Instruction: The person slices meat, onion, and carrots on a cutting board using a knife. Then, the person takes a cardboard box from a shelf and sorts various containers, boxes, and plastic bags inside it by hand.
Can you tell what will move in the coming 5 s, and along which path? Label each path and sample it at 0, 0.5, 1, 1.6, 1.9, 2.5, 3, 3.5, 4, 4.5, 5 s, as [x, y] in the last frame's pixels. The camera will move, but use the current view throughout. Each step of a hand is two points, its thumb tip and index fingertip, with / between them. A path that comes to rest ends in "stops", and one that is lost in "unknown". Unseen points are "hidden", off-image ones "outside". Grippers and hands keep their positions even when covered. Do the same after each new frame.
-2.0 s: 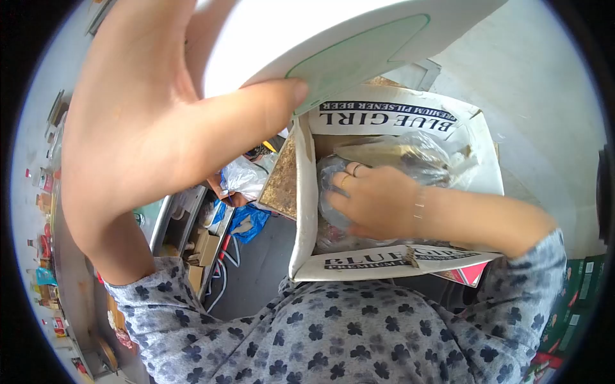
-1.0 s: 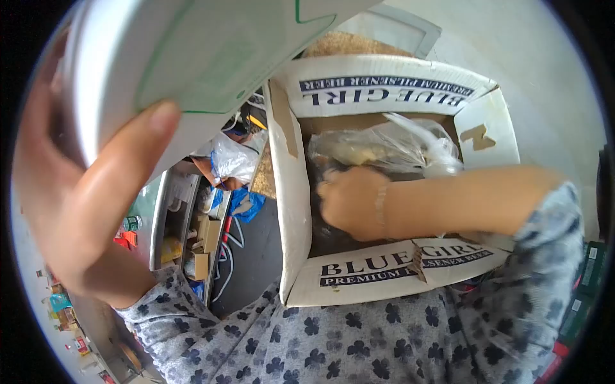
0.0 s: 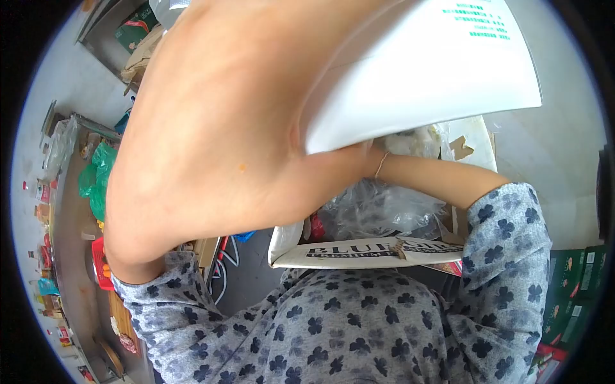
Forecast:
small white box with green print: [423, 77] [431, 83] [398, 287] [343, 201] [353, 205] stops
clear bag of yellow pieces: [413, 146] [409, 167] [447, 142] [427, 162] [424, 184] [401, 198] [398, 185] [400, 183] [398, 181] [419, 178] [418, 157]
left hand: [303, 140]/[379, 37] [269, 97]/[377, 26] [303, 200]/[426, 196] [314, 211]/[341, 209] [408, 164]/[404, 145] [371, 165]/[368, 166] [382, 153]/[382, 140] [366, 123]/[378, 111] [392, 94]/[400, 104] [409, 80]/[405, 96] [418, 133]/[410, 95]
right hand: [325, 167]/[325, 149] [344, 206]/[338, 204] [454, 145]/[443, 132] [445, 129]/[440, 118] [437, 149]/[435, 142] [424, 161]/[424, 158] [418, 161]/[415, 138] [450, 161]/[445, 155] [435, 174]/[433, 162] [443, 251]/[434, 242] [430, 238]/[427, 215]

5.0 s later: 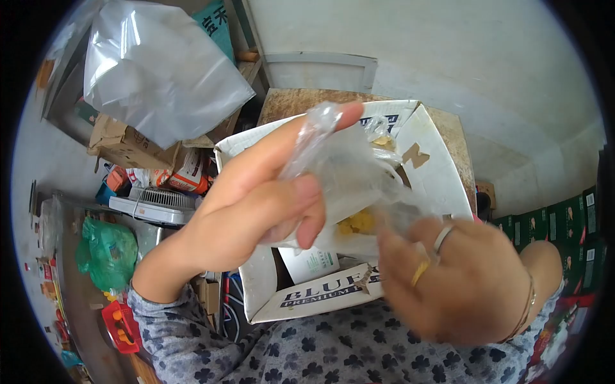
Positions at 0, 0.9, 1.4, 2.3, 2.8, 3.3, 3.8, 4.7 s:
clear bag of yellow pieces: [351, 197] [357, 248] [358, 230] [356, 235] [353, 202] [353, 202] [353, 202] [409, 255]
small yellow piece: hidden hidden hidden [392, 222] [390, 233] [379, 231] [370, 226] [343, 210]
left hand: [325, 182]/[334, 116] [315, 283]/[345, 199] [316, 272]/[343, 190] [318, 287]/[319, 263] [366, 242]/[356, 228] [367, 246]/[354, 232] [365, 246]/[355, 227] [363, 241]/[352, 215]
right hand: [400, 270]/[390, 247] [360, 244]/[344, 237] [349, 225]/[339, 215] [407, 234]/[395, 214] [387, 255]/[385, 231] [374, 249]/[387, 231] [375, 240]/[387, 225] [477, 270]/[483, 260]

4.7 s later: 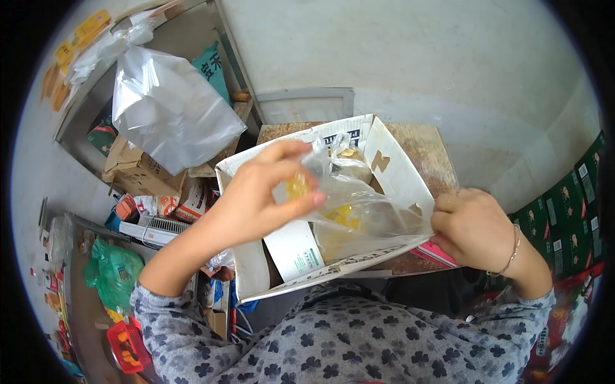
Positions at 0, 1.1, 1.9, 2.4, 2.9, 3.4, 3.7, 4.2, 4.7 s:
clear bag of yellow pieces: [351, 213] [356, 233] [359, 216] [359, 212] [354, 231] [348, 233] stops
pink cookie tin: [437, 252] [437, 252] [437, 252] [437, 252] [437, 252] [437, 235] [436, 235] [445, 244] [471, 171]
small yellow piece: [299, 186] [394, 154] [346, 157] hidden hidden hidden hidden hidden hidden
left hand: [316, 207]/[307, 192] [417, 181]/[407, 170] [364, 141]/[372, 153] [363, 152]/[365, 157] [319, 179]/[299, 174] [289, 230]/[276, 239] [403, 317]/[405, 323] [421, 273]/[418, 245] [395, 305]/[410, 292]
right hand: [441, 239]/[444, 228] [387, 193]/[372, 185] [404, 186]/[381, 158] [398, 181]/[382, 145] [490, 244]/[496, 229] [440, 268]/[439, 276] [440, 264]/[443, 267] [458, 268]/[459, 263] [518, 218]/[499, 197]

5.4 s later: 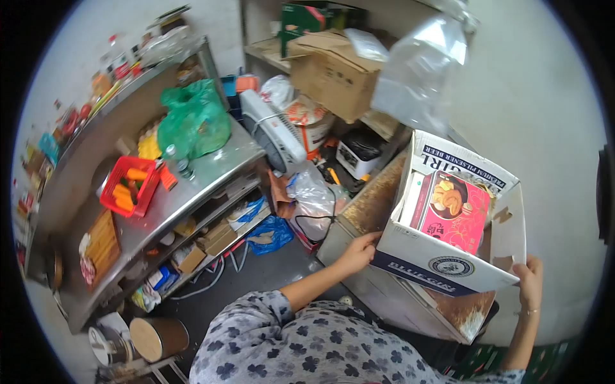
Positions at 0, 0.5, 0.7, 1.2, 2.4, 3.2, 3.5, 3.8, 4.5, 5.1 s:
Blue Girl beer cardboard box: [452, 219] [303, 168] [225, 174] [196, 65] [240, 21] [247, 20] [252, 22] [255, 29] [214, 39] [182, 69]
left hand: [372, 248]/[381, 234] [265, 267]/[269, 263] [229, 268]/[231, 260] [219, 114]/[224, 109] [245, 44]/[252, 44] [236, 44]/[238, 46] [243, 35]/[244, 32] [239, 68]/[243, 65] [163, 229]/[167, 225] outside
right hand: [517, 265]/[513, 261] [410, 123]/[409, 121] [258, 75]/[263, 70] outside outside [258, 15]/[266, 15] [257, 0]/[261, 1] outside [214, 42]/[229, 42] [212, 270]/[215, 263]

